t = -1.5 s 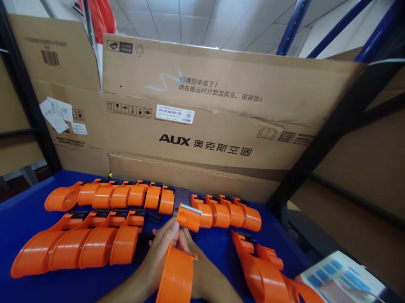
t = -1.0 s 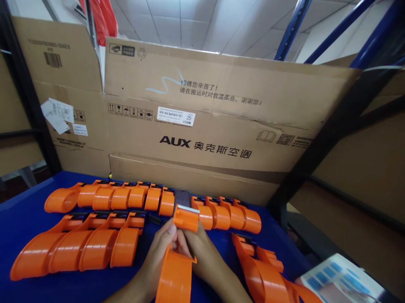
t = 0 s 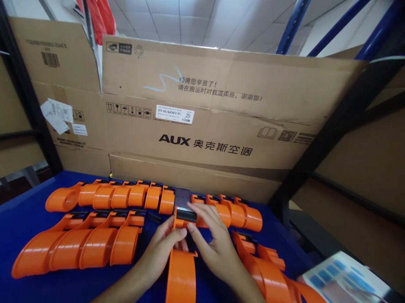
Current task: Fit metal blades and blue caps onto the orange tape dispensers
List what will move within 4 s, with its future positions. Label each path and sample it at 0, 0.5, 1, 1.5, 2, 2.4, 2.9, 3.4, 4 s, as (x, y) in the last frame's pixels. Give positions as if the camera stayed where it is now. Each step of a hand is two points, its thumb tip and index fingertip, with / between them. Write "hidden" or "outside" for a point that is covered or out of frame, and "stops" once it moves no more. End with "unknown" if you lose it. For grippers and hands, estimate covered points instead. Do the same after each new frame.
orange tape dispenser: (182, 262) (174, 258) (179, 264) (179, 262) (178, 260) (179, 260) (179, 261) (185, 267) (177, 266)
blue cap: hidden hidden hidden (206, 218) (198, 218) (194, 223) (189, 226) (196, 230) (187, 225)
left hand: (187, 226)/(188, 228) (178, 218)/(178, 233) (185, 223)/(183, 221) (185, 222)/(185, 219) (185, 221)/(183, 218) (184, 221)/(183, 217) (185, 221)/(185, 216) (197, 240)/(195, 214) (189, 225)/(193, 215)
right hand: (193, 222)/(189, 204) (196, 232)/(198, 235) (197, 241)/(196, 240) (202, 218)/(198, 221) (200, 221)/(196, 218) (193, 226)/(196, 233) (193, 229)/(197, 234) (200, 220)/(196, 211) (195, 218)/(198, 225)

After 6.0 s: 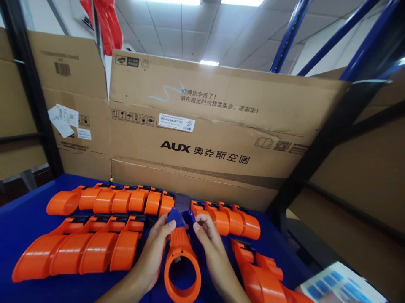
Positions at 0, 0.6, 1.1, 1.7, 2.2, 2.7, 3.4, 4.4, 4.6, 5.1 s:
orange tape dispenser: (181, 259) (189, 250) (174, 225) (175, 223) (188, 255) (175, 242) (212, 257) (267, 232) stops
orange tape dispenser: (285, 288) (285, 288) (285, 288) (285, 288) (285, 288) (285, 288) (285, 288) (285, 288) outside (310, 292)
black roller: hidden hidden hidden hidden (178, 211) (166, 204) (202, 219) hidden hidden hidden
blue cap: (179, 218) (182, 221) (188, 233) (185, 234) (193, 220) (175, 204) hidden hidden hidden hidden
left hand: (176, 220)/(176, 210) (177, 223)/(174, 208) (175, 224)/(171, 205) (178, 224)/(172, 207) (167, 222)/(172, 208) unknown
right hand: (194, 222)/(194, 221) (194, 230)/(192, 213) (186, 244)/(189, 215) (187, 244)/(187, 217) (201, 232)/(190, 219) (186, 250)/(192, 211) (233, 287)/(218, 235) (302, 273)/(271, 239) outside/(278, 283) (296, 300)/(278, 255)

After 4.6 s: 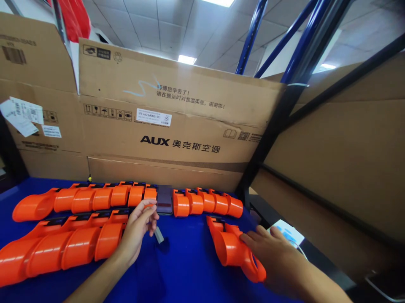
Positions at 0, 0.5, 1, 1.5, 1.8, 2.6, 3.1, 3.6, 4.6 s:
orange tape dispenser: (250, 258) (238, 226) (146, 217) (144, 216) (144, 216) (146, 217) (147, 217) (150, 219) (158, 229)
metal blade: (158, 235) (158, 235) hidden hidden hidden hidden hidden (169, 216) (184, 199)
left hand: (156, 206)/(156, 202) (163, 212)/(165, 208) (146, 198)/(154, 201) (144, 198)/(149, 206) (144, 197)/(149, 206) (145, 197)/(153, 207) (146, 197)/(154, 209) (151, 198)/(157, 214) (156, 205)/(168, 226)
right hand: (265, 264)/(239, 241) (245, 245)/(235, 217) (166, 213)/(163, 209) (164, 244)/(154, 234) (162, 244)/(158, 237) (166, 244)/(157, 235) (165, 239)/(157, 235) (171, 215)/(169, 216) (188, 199)/(189, 200)

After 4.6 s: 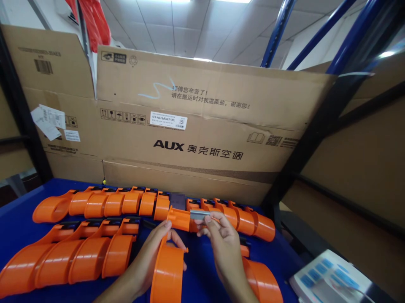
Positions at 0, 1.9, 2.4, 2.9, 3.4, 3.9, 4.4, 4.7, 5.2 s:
orange tape dispenser: (170, 259) (179, 272) (173, 267) (175, 266) (176, 265) (175, 268) (160, 263) (164, 269) (169, 270)
metal blade: (200, 215) (185, 224) (178, 216) (180, 216) (178, 215) (175, 216) (163, 207) (165, 210) (170, 215)
black roller: (149, 224) (149, 224) (162, 221) (177, 217) (193, 213) (179, 222) (162, 212) (165, 216) (169, 221)
blue cap: hidden hidden hidden hidden hidden hidden (179, 250) (182, 260) (190, 222)
left hand: (168, 220)/(181, 247) (178, 231)/(182, 255) (172, 223)/(175, 251) (175, 224)/(178, 252) (176, 223)/(179, 235) (179, 230)/(182, 228) (163, 221)/(163, 229) (167, 227)/(166, 230) (173, 225)/(172, 226)

